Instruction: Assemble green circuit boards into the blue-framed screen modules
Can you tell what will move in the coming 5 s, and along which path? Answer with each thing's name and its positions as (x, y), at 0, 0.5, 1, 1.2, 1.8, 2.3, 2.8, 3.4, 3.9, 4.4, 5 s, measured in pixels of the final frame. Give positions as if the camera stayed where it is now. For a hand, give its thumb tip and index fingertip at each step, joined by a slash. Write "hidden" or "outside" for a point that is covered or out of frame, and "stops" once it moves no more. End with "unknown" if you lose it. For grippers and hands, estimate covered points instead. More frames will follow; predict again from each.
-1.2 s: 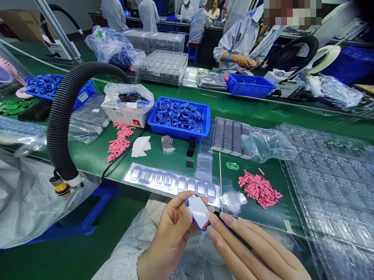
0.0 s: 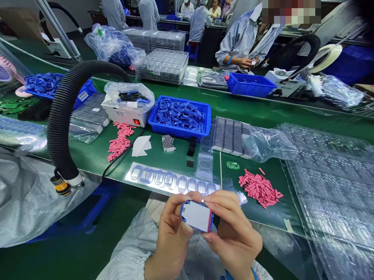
blue-framed screen module with white backing: (196, 216) (195, 216) (189, 209) (192, 217) (190, 212) (191, 210) (199, 216) (212, 213) (208, 196) (191, 203) (205, 210)
green circuit board: (233, 166) (233, 166) (233, 166) (233, 166) (233, 166) (233, 166) (233, 166) (233, 166) (233, 166) (231, 164) (211, 191)
pink connector strip: (209, 221) hidden hidden hidden hidden hidden hidden (223, 216) (217, 202) (197, 209) (214, 217)
left hand: (189, 222)/(188, 200) (190, 242)/(193, 217) (187, 215)/(192, 204) (187, 203)/(202, 216) (183, 199)/(197, 204) (189, 216)/(195, 203) (194, 227)/(213, 215) (211, 254)/(194, 179) (201, 196)/(200, 182) (184, 199)/(188, 186) (199, 210)/(203, 194)
right hand: (203, 230)/(206, 207) (199, 221)/(201, 210) (189, 235)/(200, 196) (184, 227)/(192, 198) (183, 221)/(188, 196) (201, 226)/(201, 189) (200, 226)/(203, 208) (217, 229)/(220, 206) (226, 215)/(228, 184) (227, 160)/(230, 159) (221, 195)/(216, 185)

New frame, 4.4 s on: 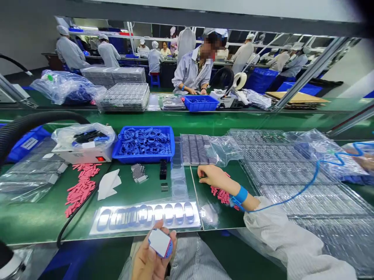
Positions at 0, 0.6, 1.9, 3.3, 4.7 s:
blue-framed screen module with white backing: (161, 243) (143, 262) (134, 263) (149, 258) (154, 257)
green circuit board: (202, 178) (179, 220) (169, 246) (177, 250) (179, 246)
pink connector strip: (167, 248) (178, 254) hidden hidden hidden
left hand: (152, 242)/(156, 224) (160, 254)/(169, 229) (164, 261)/(155, 233) (167, 256)/(164, 241) (174, 263)/(169, 237)
right hand: (196, 176)/(198, 175) (184, 223)/(177, 215) (171, 262)/(161, 240) (177, 256)/(177, 231) (182, 242)/(177, 238)

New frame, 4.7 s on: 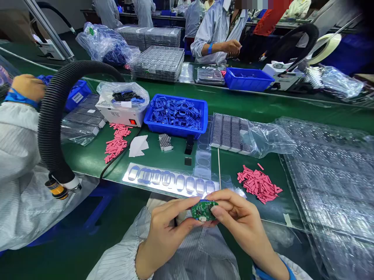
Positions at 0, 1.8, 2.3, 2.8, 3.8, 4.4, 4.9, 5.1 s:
blue-framed screen module with white backing: (203, 210) (270, 55) stops
dark LCD glass panel: (188, 161) (188, 161) (188, 161) (188, 161) (187, 161) (206, 217) (211, 218) (213, 221)
right hand: (214, 208)/(208, 203) (234, 110)/(234, 109) unknown

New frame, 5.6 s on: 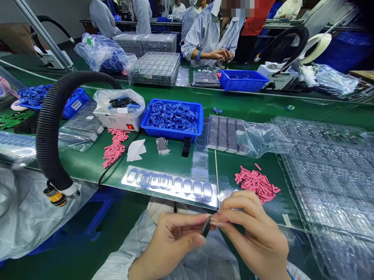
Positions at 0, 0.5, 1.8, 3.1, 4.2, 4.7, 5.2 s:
dark LCD glass panel: (206, 227) (214, 229) (184, 192) (205, 225) (194, 202) (196, 206) (201, 208)
left hand: (208, 238)/(211, 217) (217, 240)/(214, 219) (182, 187)/(185, 181) (207, 233)/(215, 206) (195, 200)/(199, 190) (208, 222)/(200, 181) (201, 215)/(210, 188)
right hand: (219, 213)/(214, 221) (227, 230)/(224, 237) (234, 201)/(230, 191) (215, 210)/(212, 218) (244, 199)/(244, 203) (231, 202)/(226, 193) (203, 214)/(199, 200)

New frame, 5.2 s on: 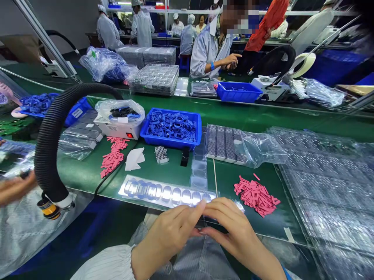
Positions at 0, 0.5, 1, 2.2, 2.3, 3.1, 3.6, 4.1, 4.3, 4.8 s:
dark LCD glass panel: (200, 222) (220, 186) (221, 186) (201, 200) (201, 200) (224, 183) (223, 184) (205, 209) (202, 216) (215, 242)
blue plastic frame: hidden hidden hidden hidden hidden hidden (180, 124) (195, 208) (196, 217) (200, 245)
white backlight plate: hidden hidden hidden (201, 223) (201, 224) (165, 166) stops
left hand: (201, 229)/(209, 201) (161, 160)/(159, 146) (167, 159)/(171, 158) (204, 224)/(203, 220) (205, 228)/(204, 224) (175, 135)/(175, 129) (186, 128)/(186, 128) (194, 217)/(204, 193) (194, 228)/(196, 196) (204, 270)/(179, 210)
right hand: (203, 228)/(199, 213) (223, 190)/(222, 184) (224, 190)/(222, 185) (207, 209)/(207, 195) (205, 211)/(206, 197) (227, 188)/(227, 183) (227, 189)/(226, 183) (214, 222)/(212, 206) (212, 226)/(208, 210) (227, 258)/(218, 225)

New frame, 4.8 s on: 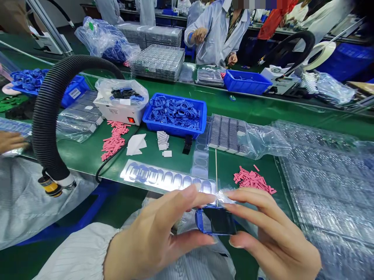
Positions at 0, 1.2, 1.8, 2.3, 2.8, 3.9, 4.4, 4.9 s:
dark LCD glass panel: (220, 221) (153, 183) (146, 197) (163, 232) (182, 254) (160, 242) (60, 249) hidden
blue plastic frame: (212, 221) (153, 183) (146, 197) (163, 234) (183, 256) (160, 243) (60, 251) hidden
white backlight plate: (167, 153) (167, 153) (164, 164) (171, 203) (192, 225) (183, 221) (123, 213) (72, 201)
left hand: (210, 245)/(196, 184) (148, 186)/(154, 175) (140, 199)/(153, 184) (152, 236)/(176, 219) (172, 266)/(199, 249) (149, 233)/(171, 234) (44, 249)/(77, 239) unknown
right hand: (232, 236)/(225, 206) (175, 161)/(174, 155) (164, 162)/(165, 163) (184, 207)/(188, 187) (190, 241)/(179, 217) (196, 219)/(189, 226) (123, 217)/(113, 210) (73, 203)/(68, 205)

